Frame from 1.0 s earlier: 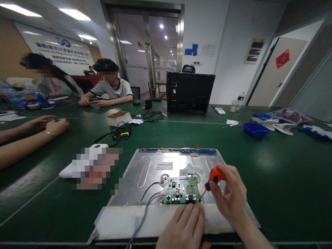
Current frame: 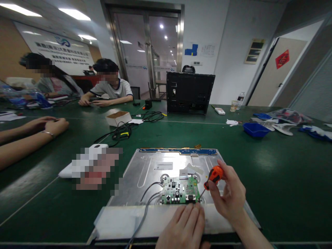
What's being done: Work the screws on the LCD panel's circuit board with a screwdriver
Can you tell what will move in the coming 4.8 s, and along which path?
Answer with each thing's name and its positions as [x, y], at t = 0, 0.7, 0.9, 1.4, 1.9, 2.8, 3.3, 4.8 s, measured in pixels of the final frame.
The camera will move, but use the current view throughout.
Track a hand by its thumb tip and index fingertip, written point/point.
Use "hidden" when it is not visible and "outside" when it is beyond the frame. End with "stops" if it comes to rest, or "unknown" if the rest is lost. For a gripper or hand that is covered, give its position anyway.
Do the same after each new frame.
left hand: [211, 243]/[204, 211] [211, 241]/[203, 211] [211, 240]/[203, 210] [211, 242]/[204, 211] [211, 241]/[203, 210] [193, 207]/[200, 200] [193, 199]/[201, 198] [194, 201]/[200, 200]
right hand: [211, 181]/[217, 163] [212, 181]/[219, 170] [213, 181]/[216, 166] [210, 180]/[215, 166] [209, 182]/[214, 168] [208, 182]/[217, 163] [205, 181]/[212, 167] [207, 182]/[211, 160]

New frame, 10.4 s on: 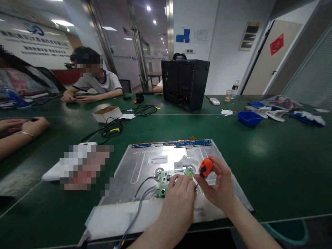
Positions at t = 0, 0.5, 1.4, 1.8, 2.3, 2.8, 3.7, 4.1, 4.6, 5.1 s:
orange and black screwdriver: [203, 172] [204, 171] [204, 171] [203, 171] [209, 172] [213, 169] [206, 171] stops
right hand: [198, 174]/[208, 157] [199, 174]/[209, 155] [202, 176]/[207, 152] [198, 174]/[207, 155] [203, 175]/[216, 157] [207, 172]/[221, 156] [200, 177]/[210, 158] [200, 176]/[210, 157] [199, 173]/[210, 155] [197, 175]/[210, 153]

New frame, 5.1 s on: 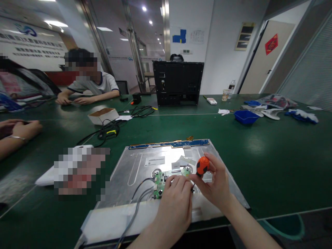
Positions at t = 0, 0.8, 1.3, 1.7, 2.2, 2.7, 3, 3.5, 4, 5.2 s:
orange and black screwdriver: [200, 169] [199, 170] [200, 170] [199, 170] [199, 170] [199, 170] [200, 171] [206, 171] [208, 170] [215, 179]
right hand: [193, 175]/[205, 154] [193, 174]/[201, 153] [191, 173]/[203, 152] [193, 174]/[202, 154] [194, 174]/[197, 153] [192, 175]/[200, 154] [191, 175]/[200, 154] [197, 172]/[206, 155] [199, 171]/[209, 155] [213, 178]/[205, 167]

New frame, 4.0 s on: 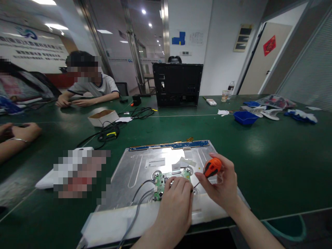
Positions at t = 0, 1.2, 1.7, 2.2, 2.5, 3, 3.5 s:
orange and black screwdriver: [209, 172] [215, 180] [216, 180] [235, 167] [248, 159] [265, 158] [267, 158]
LCD panel with green circuit board: [169, 181] [170, 180] [170, 181] [205, 175] [228, 170] [247, 164] [250, 163]
right hand: [200, 172]/[209, 156] [213, 179]/[205, 168] [214, 180]/[207, 172] [226, 164]/[226, 166] [238, 157]/[239, 157] [258, 159]/[256, 158] [263, 158]/[258, 158]

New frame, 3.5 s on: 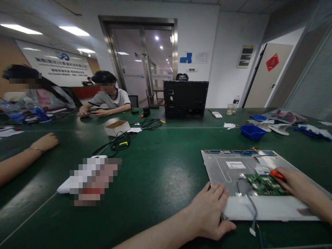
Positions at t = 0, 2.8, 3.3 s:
orange and black screwdriver: [281, 176] [299, 177] hidden
LCD panel with green circuit board: [261, 180] [282, 168] [287, 165]
left hand: [239, 229]/[229, 193] [270, 201]/[257, 177] [274, 195]/[263, 181]
right hand: [276, 176]/[270, 176] [287, 174]/[283, 178] unknown

